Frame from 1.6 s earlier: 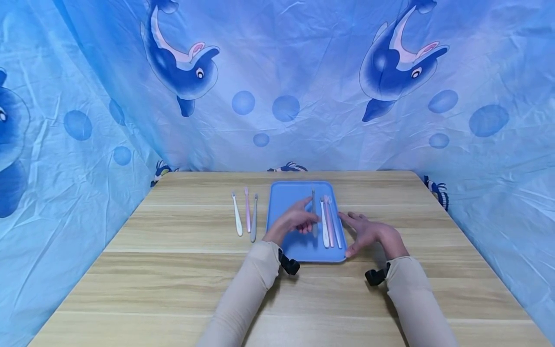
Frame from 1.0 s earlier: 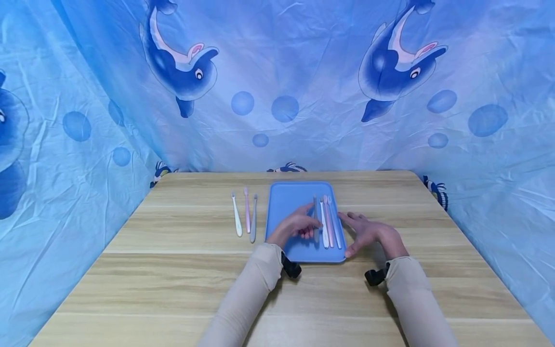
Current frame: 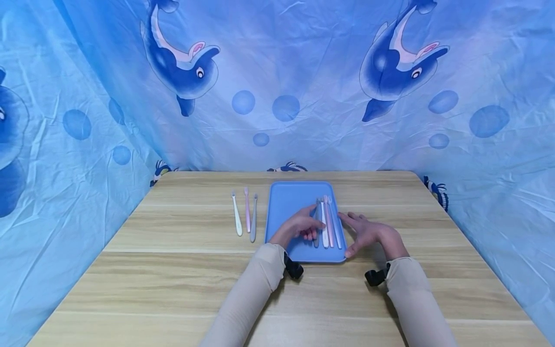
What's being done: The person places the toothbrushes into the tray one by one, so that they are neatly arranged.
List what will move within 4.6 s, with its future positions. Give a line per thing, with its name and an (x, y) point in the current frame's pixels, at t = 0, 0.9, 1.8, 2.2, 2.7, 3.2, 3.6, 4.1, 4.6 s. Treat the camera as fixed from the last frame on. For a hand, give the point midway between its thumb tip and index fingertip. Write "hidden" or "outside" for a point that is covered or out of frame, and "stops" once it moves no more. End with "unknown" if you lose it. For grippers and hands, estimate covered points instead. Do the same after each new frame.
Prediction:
left hand: (317, 217) (312, 206) (297, 193) (282, 192) (267, 190) (252, 190) (241, 191) (233, 192) (226, 199)

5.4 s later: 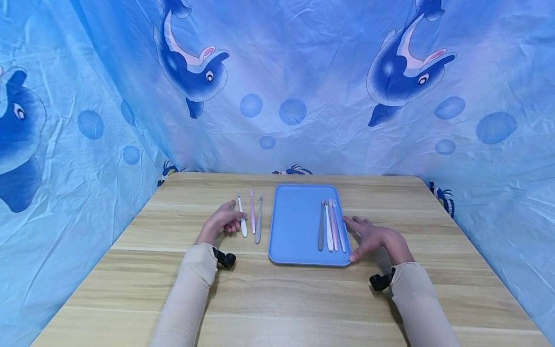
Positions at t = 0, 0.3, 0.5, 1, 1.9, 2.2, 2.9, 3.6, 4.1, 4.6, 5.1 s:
white toothbrush: (242, 216) (243, 216) (242, 215) (240, 215) (239, 211) (237, 207) (242, 202) (244, 201) (250, 200) (254, 198) (262, 199)
left hand: (233, 209) (234, 210) (235, 211) (236, 211) (234, 207) (233, 203) (237, 196) (240, 194) (245, 193) (250, 191) (257, 192)

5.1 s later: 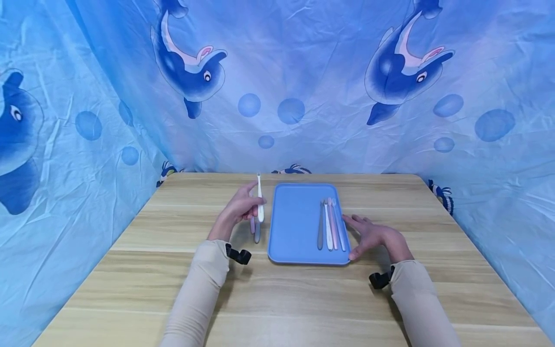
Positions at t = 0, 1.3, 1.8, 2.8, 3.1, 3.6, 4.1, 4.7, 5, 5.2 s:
white toothbrush: (260, 199) (284, 201) (290, 204) (299, 206) (303, 207) (307, 211) (310, 214) (314, 217) stops
left hand: (256, 191) (281, 195) (288, 197) (298, 200) (301, 202) (306, 206) (309, 209) (313, 212) stops

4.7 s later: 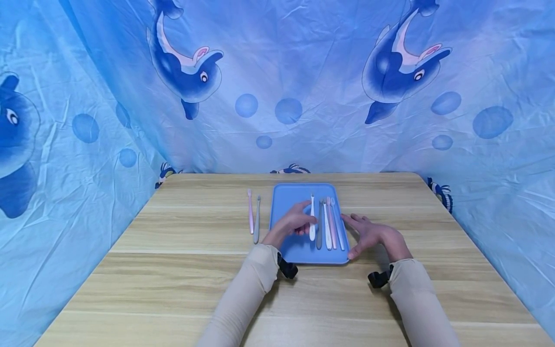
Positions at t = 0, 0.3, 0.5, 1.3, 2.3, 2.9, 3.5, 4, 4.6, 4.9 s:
left hand: (311, 212) (311, 215) (311, 216) (312, 217) (311, 216) (304, 202) (297, 193) (285, 192) (271, 190) (265, 191)

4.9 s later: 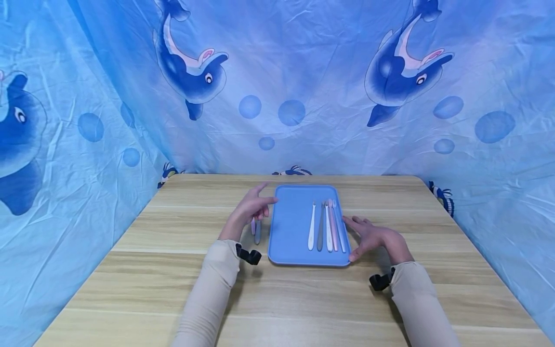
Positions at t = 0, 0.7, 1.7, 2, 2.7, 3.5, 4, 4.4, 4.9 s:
pink toothbrush: (253, 222) (253, 222) (253, 222) (253, 222) (253, 222) (254, 214) (249, 212) stops
left hand: (268, 191) (255, 193) (245, 199) (244, 202) (245, 207) (244, 210) stops

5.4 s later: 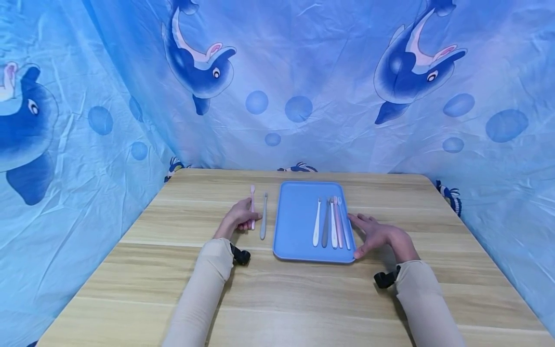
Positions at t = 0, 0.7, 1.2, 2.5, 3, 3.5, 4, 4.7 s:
pink toothbrush: (253, 207) (252, 207) (250, 205) (264, 189) (268, 188) (278, 190) (284, 191) (296, 198)
left hand: (250, 208) (249, 208) (246, 204) (261, 188) (266, 187) (276, 189) (282, 190) (295, 197)

